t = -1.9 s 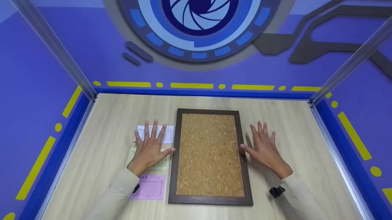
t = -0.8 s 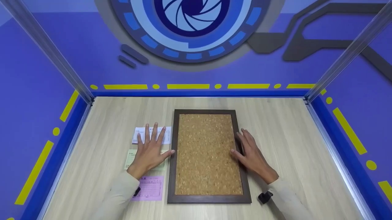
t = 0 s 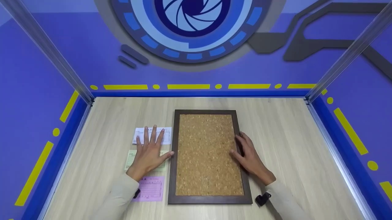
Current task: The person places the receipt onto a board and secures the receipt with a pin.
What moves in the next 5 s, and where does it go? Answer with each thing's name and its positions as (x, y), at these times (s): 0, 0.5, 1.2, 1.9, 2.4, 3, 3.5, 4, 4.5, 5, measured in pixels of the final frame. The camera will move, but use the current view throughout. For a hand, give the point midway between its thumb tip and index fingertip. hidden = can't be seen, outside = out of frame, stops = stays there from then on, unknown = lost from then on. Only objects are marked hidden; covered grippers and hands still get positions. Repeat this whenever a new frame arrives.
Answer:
right hand: (235, 145) (240, 145) (236, 146) (245, 147) (240, 148) stops

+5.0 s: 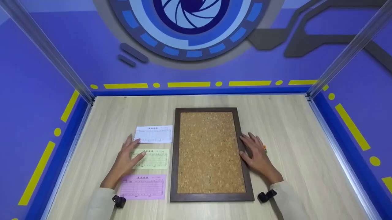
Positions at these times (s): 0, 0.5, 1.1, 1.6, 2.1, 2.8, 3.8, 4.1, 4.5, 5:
left hand: (145, 148) (140, 150) (138, 153) (135, 152) (135, 152) (135, 154) stops

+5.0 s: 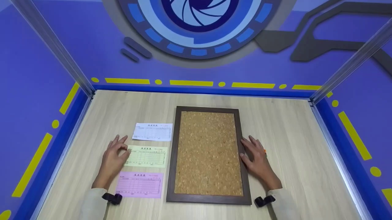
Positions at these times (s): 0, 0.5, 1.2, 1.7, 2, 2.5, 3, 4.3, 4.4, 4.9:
light green receipt: (146, 156) (145, 156) (142, 153) (142, 152) (142, 150) (142, 150) (142, 150) (143, 149) (143, 149) (144, 146)
left hand: (132, 153) (132, 151) (128, 147) (128, 147) (128, 146) (128, 146) (127, 145) (129, 143) (129, 143) (130, 139)

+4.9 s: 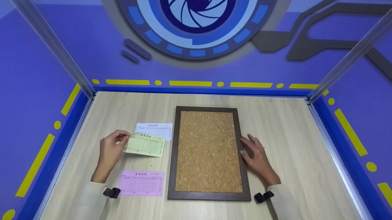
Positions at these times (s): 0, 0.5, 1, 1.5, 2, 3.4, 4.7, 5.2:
light green receipt: (145, 145) (148, 142) (148, 139) (153, 136) (162, 134) (187, 131) (199, 129) (203, 129)
left hand: (131, 138) (134, 136) (135, 132) (139, 129) (148, 126) (172, 122) (184, 123) (187, 125)
right hand: (243, 147) (243, 147) (242, 147) (242, 147) (236, 144) (211, 144) (219, 140) (224, 138)

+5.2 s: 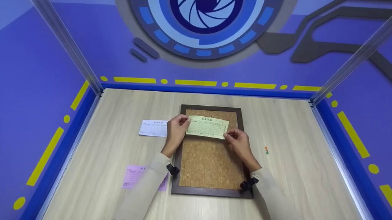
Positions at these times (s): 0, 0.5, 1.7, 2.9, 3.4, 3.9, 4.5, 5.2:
left hand: (192, 122) (196, 121) (196, 124) (197, 120) (200, 125) stops
right hand: (227, 137) (229, 135) (232, 134) (232, 134) (231, 134) (232, 134) (233, 133) (253, 138)

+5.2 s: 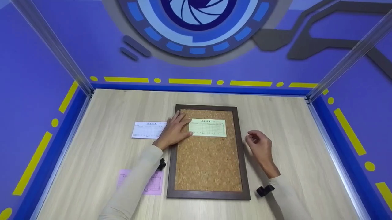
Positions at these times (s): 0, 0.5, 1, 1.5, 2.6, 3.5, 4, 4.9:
green push pin: hidden hidden hidden (265, 152) (248, 136) (229, 128) (221, 123) (208, 121)
right hand: (249, 137) (262, 144) (267, 151) (266, 154) (251, 138) (232, 129) (222, 125) (211, 123)

